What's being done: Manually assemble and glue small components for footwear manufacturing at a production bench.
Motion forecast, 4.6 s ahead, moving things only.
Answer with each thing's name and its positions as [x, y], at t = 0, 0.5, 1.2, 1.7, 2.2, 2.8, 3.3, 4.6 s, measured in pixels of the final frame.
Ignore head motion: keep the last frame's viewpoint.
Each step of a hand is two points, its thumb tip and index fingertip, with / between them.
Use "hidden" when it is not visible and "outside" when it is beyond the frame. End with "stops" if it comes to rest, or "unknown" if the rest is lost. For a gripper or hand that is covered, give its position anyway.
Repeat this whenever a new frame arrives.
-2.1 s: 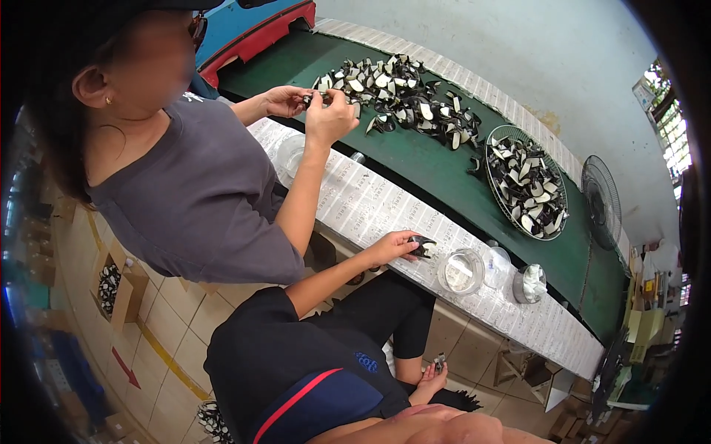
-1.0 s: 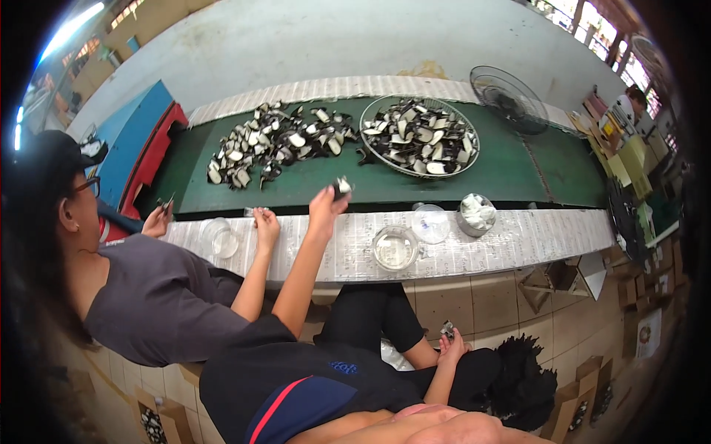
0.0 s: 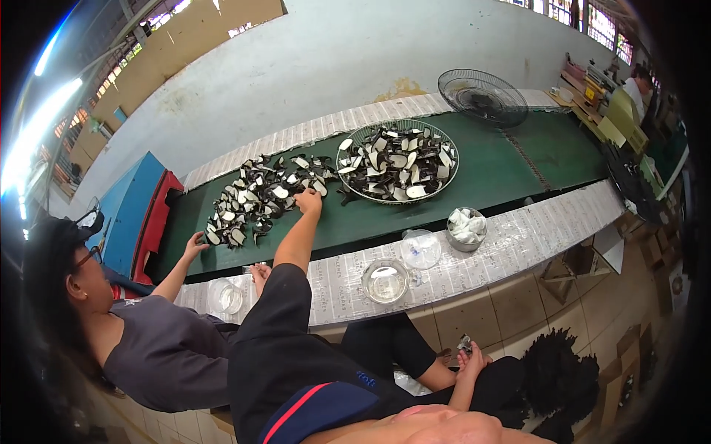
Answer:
small gray tool with white pad: [465, 345] [460, 342] [463, 345] [462, 340] [441, 342] [410, 332] [404, 336] [416, 332]
black-and-white molded piece: [318, 188] [310, 224] [323, 232] [319, 260] [392, 320] [397, 325] [394, 326] [404, 330]
left hand: [316, 193]/[310, 193] [307, 225]/[305, 225] [322, 236]/[314, 229] [313, 265]/[311, 256] [381, 326]/[386, 315] [388, 331]/[396, 321] [386, 329]/[400, 321] [395, 333]/[402, 326]
right hand: [475, 344]/[472, 340] [470, 341]/[468, 338] [474, 343]/[471, 340] [475, 344]/[474, 338] [451, 350]/[457, 338] [413, 345]/[414, 332] [406, 350]/[405, 338] [420, 342]/[420, 330]

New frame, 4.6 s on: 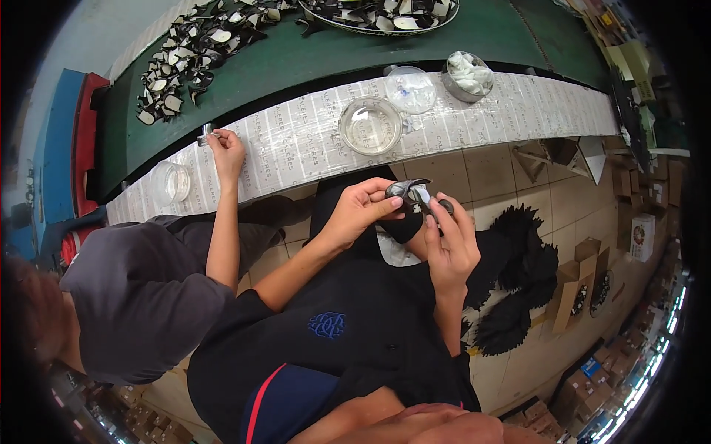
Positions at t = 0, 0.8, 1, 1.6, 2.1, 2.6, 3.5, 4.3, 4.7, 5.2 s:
small gray tool with white pad: [430, 202] [437, 195] [446, 194] [428, 209] [428, 205] [466, 201] [461, 232] [482, 223] [467, 212] [440, 212]
black-and-white molded piece: [405, 194] [408, 193] [407, 193] [407, 192] [406, 190] [406, 191] [421, 220] [417, 221] [414, 217] outside
left hand: [396, 199]/[403, 189] [397, 202]/[402, 189] [395, 198]/[401, 188] [393, 192]/[400, 188] [395, 189]/[400, 187] [391, 187]/[399, 187] [407, 226]/[412, 214] [403, 225]/[409, 215] [393, 215]/[402, 208] outside
right hand: [433, 216]/[437, 201] [435, 210]/[439, 194] [446, 210]/[451, 194] [436, 218]/[442, 202] [431, 216]/[438, 201] [474, 211]/[481, 198] [469, 244]/[478, 228] [489, 234]/[499, 221] [480, 215]/[479, 208] [453, 216]/[453, 211]

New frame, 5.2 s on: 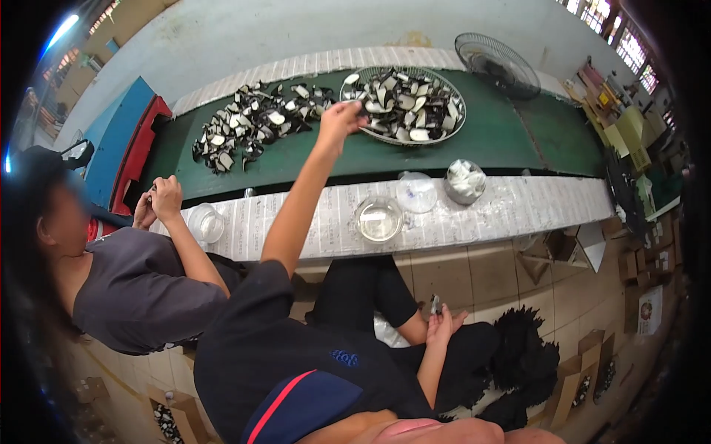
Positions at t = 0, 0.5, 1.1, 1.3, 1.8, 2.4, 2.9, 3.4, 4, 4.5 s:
small gray tool with white pad: [435, 305] [438, 306] [439, 311] [441, 300] [429, 281] [396, 279] [404, 284] [399, 290] [410, 291] [415, 289]
black-and-white molded piece: hidden hidden [340, 147] [317, 183] [326, 229] [380, 266] [391, 273] [392, 278] stops
left hand: [362, 104]/[364, 107] [323, 111]/[317, 111] [336, 144]/[330, 142] [317, 183]/[308, 179] [325, 237]/[322, 222] [372, 271]/[379, 260] [386, 279]/[393, 267] [388, 282]/[394, 273] [389, 286]/[396, 279] [392, 286]/[397, 279]
right hand: [446, 308]/[448, 305] [446, 305]/[456, 306] [447, 313]/[457, 312] [448, 305]/[458, 302] [443, 284]/[440, 271] [401, 293]/[407, 276] [400, 298]/[402, 284] [399, 304]/[405, 289] [412, 301]/[417, 287] [409, 298]/[413, 284]

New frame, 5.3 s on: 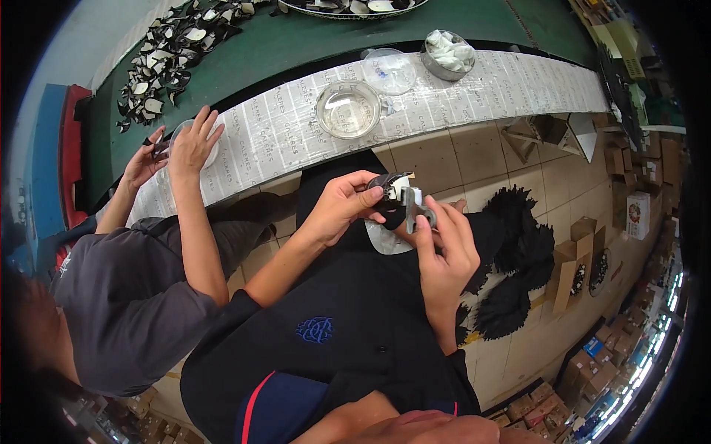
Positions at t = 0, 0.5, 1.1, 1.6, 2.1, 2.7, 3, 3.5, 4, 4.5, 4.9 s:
small gray tool with white pad: [416, 208] [415, 204] [428, 205] [479, 205] [452, 201] [442, 193] [446, 193] [442, 190] [457, 160] [437, 103] [442, 110]
black-and-white molded piece: [390, 188] [389, 187] [392, 188] [394, 192] [375, 207] outside hidden hidden hidden hidden hidden
left hand: [379, 188]/[388, 184] [380, 186]/[386, 184] [379, 183]/[388, 186] [370, 188]/[389, 185] [371, 206]/[411, 200] outside outside [217, 17]/[204, 16] outside outside outside
right hand: [422, 220]/[432, 201] [417, 217]/[426, 198] [434, 219]/[445, 201] [486, 213]/[495, 200] [462, 199]/[460, 195] [453, 194]/[449, 190] [456, 192]/[452, 189] [450, 190]/[445, 187] [473, 159]/[468, 148] [453, 101]/[446, 95] [454, 108]/[448, 102]

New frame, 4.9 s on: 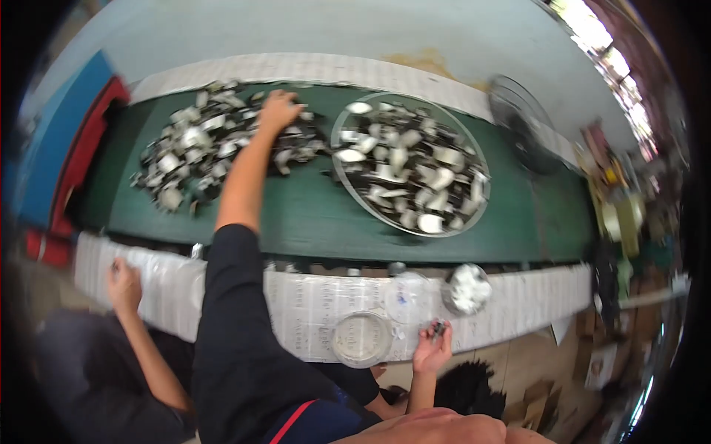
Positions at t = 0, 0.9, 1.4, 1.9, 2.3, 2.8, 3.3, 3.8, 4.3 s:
small gray tool with white pad: [438, 330] [426, 308] [422, 303] [421, 378] [415, 411] [412, 404] [433, 426] [410, 419] [406, 418]
black-and-white molded piece: hidden hidden hidden [281, 135] [368, 370] [408, 429] [404, 407] [396, 403] [392, 403]
left hand: [299, 108]/[293, 95] [308, 136]/[302, 140] [311, 169]/[303, 167] [272, 126]/[277, 115] [347, 401]/[361, 345] [400, 437]/[405, 426] [397, 412]/[401, 403] [391, 408]/[395, 399] [387, 407]/[392, 398]
right hand: [449, 331]/[445, 323] [439, 310]/[435, 301] [438, 303]/[433, 295] [431, 381]/[428, 371] [422, 418]/[423, 409] [418, 409]/[417, 400] [436, 432]/[443, 423] [404, 430]/[412, 422] [401, 429]/[408, 421]

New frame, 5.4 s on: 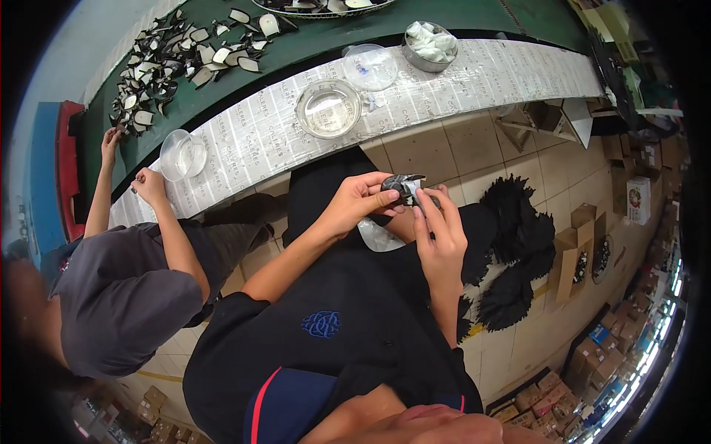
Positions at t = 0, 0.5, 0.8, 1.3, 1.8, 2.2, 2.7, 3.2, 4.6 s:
small gray tool with white pad: [419, 192] [433, 192] [437, 202] [462, 224] [468, 233] [427, 220] [435, 216] [465, 216] [432, 227]
black-and-white molded piece: [400, 188] [403, 191] [403, 189] [412, 204] [413, 209] [406, 201] [405, 199] [408, 203] [411, 206]
left hand: [395, 193]/[403, 183] [393, 196]/[400, 188] [391, 189]/[398, 187] [396, 206]/[406, 199] [401, 210]/[407, 209] [398, 203]/[402, 203] [397, 199]/[399, 199] [389, 195]/[397, 201] [401, 207]/[402, 208]
right hand: [420, 211]/[424, 193] [434, 204]/[438, 187] [444, 212]/[450, 196] [472, 236]/[480, 219] [482, 243]/[487, 226] [433, 229]/[442, 211] [441, 227]/[450, 211] [474, 227]/[481, 211] [438, 241]/[451, 222]

